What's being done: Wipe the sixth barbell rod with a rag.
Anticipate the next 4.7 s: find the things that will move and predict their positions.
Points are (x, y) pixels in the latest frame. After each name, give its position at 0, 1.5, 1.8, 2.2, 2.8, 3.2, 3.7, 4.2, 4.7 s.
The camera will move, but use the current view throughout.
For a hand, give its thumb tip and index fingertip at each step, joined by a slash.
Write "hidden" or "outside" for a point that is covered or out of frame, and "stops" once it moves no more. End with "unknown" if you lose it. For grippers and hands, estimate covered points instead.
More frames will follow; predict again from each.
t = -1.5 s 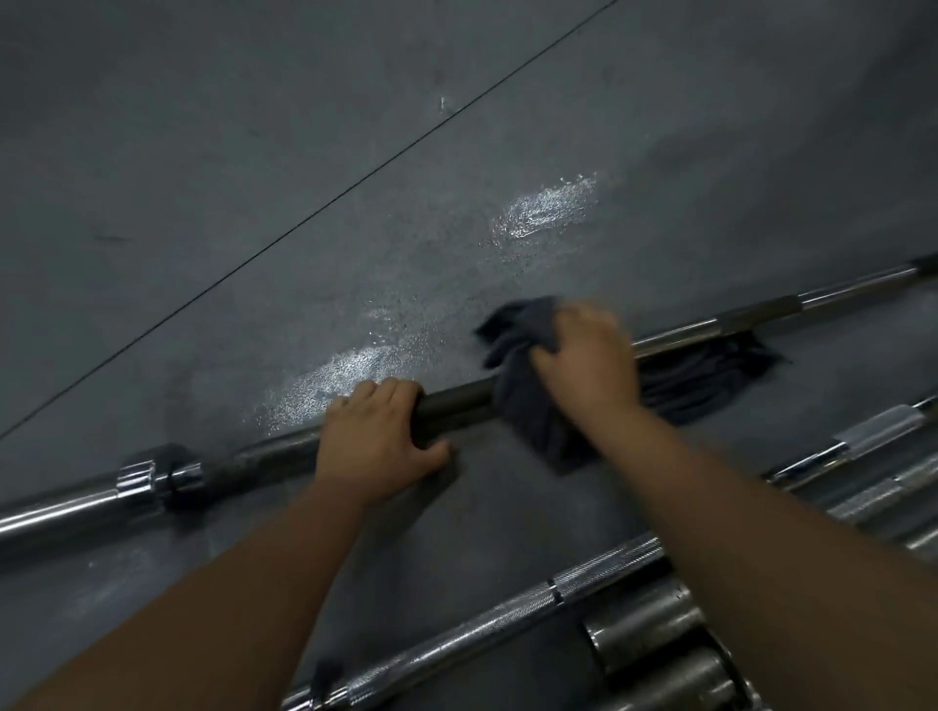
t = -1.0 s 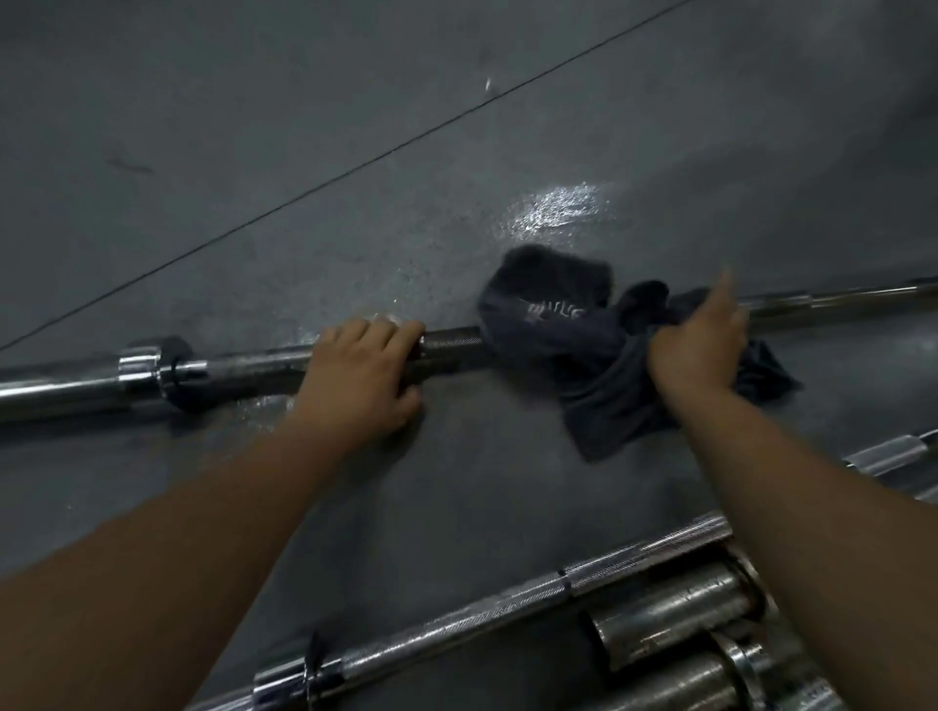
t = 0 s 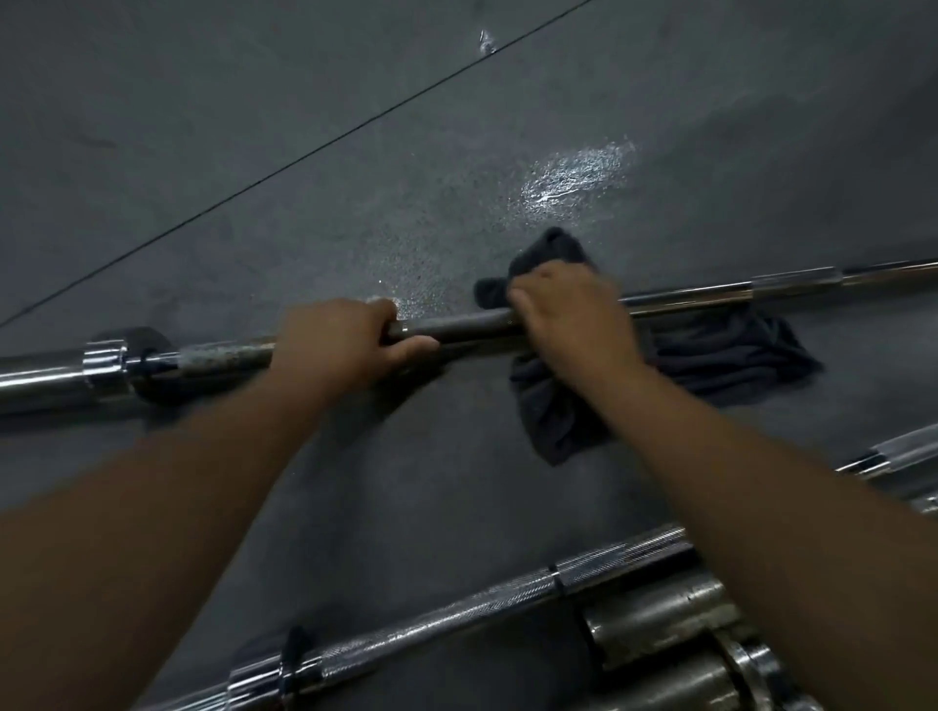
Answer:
dark gray rag: (645, 367) (576, 393) (581, 384) (579, 396) (550, 367) (470, 433) (396, 467) (438, 439) (290, 526)
long steel barbell rod: (466, 328) (550, 350) (405, 415) (382, 376) (347, 364) (394, 409) (289, 458) (231, 398) (174, 511)
left hand: (435, 340)/(377, 340) (353, 445)/(365, 369) (406, 487)/(366, 417) (347, 393)/(327, 369) (310, 331)/(280, 320) (244, 467)/(259, 421) (107, 445)/(134, 413) (107, 296)/(142, 308) outside
right hand: (523, 291)/(527, 298) (419, 413)/(423, 369) (594, 372)/(604, 328) (459, 375)/(454, 343) (561, 319)/(570, 299) (310, 451)/(300, 409) (190, 506)/(189, 477) (296, 393)/(301, 375) (69, 639)/(59, 614)

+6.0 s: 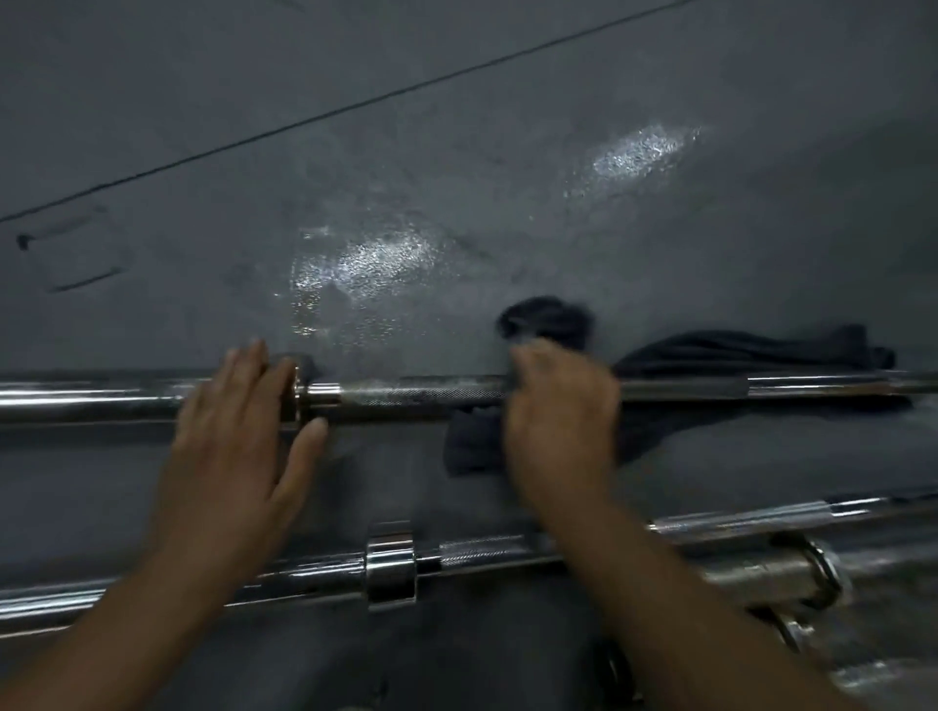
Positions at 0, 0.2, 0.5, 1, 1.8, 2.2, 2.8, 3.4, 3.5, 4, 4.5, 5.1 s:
dark gray rag: (642, 410) (648, 375) (624, 396) (627, 385) (662, 394) (735, 368) (733, 369) (728, 364) (699, 361) (812, 362) (723, 389) (749, 388)
long steel barbell rod: (462, 391) (481, 397) (513, 330) (507, 337) (598, 382) (606, 299) (625, 292) (601, 353) (592, 359) (843, 389) (823, 395) (843, 392)
left hand: (316, 417)/(290, 358) (386, 374)/(368, 346) (380, 193)/(363, 194) (440, 332)/(418, 334) (588, 389)/(553, 353) (587, 301)/(562, 281) (584, 295)/(563, 274) (577, 354)/(569, 340) (583, 380)/(569, 352) (573, 454)/(578, 381) (579, 442)/(584, 405) (594, 442)/(581, 398)
right hand: (525, 393)/(526, 357) (539, 413)/(528, 366) (662, 345)/(653, 316) (678, 327)/(673, 304) (696, 390)/(688, 350) (665, 305)/(648, 270) (623, 412)/(635, 373) (753, 361)/(757, 339) (716, 358)/(731, 343) (704, 378)/(750, 328) (671, 436)/(650, 419) (782, 396)/(760, 377)

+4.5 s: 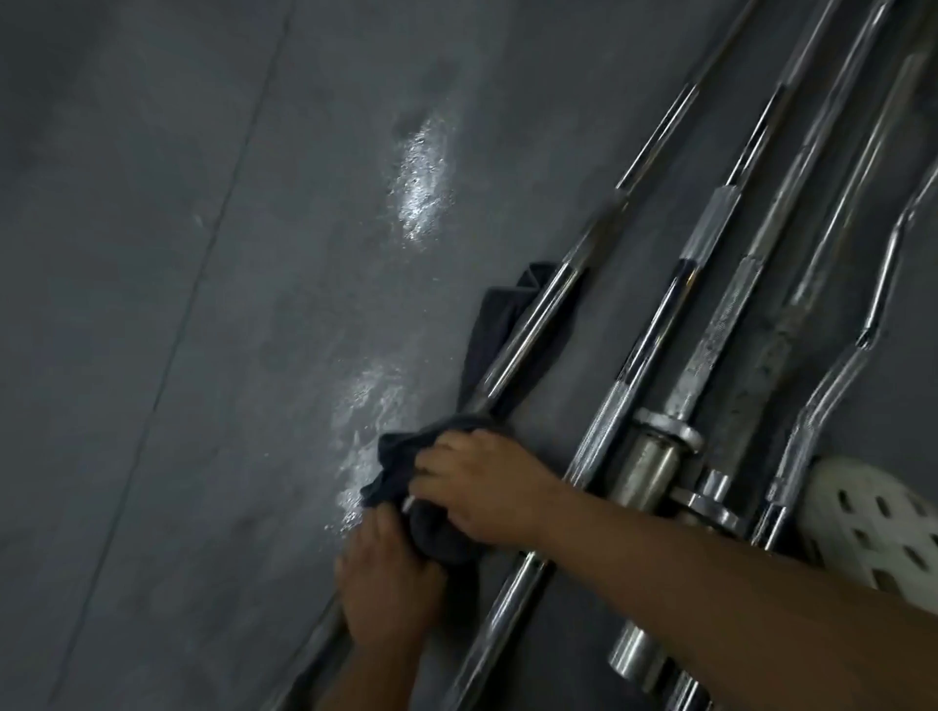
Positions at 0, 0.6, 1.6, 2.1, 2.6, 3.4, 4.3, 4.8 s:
dark gray rag: (454, 425) (473, 398) (526, 324) (493, 347) (401, 460) hidden hidden hidden
long steel barbell rod: (535, 323) (550, 306) (611, 235) (550, 289) (549, 287) (327, 640) stops
left hand: (435, 555)/(408, 532) (433, 552)/(407, 523) (448, 453)/(453, 471) (422, 445)/(430, 456) (404, 503)/(396, 480) unknown
right hand: (450, 505)/(435, 502) (488, 383)/(479, 374) (541, 299)/(536, 302) (485, 435)/(516, 326) (370, 425)/(369, 406) unknown

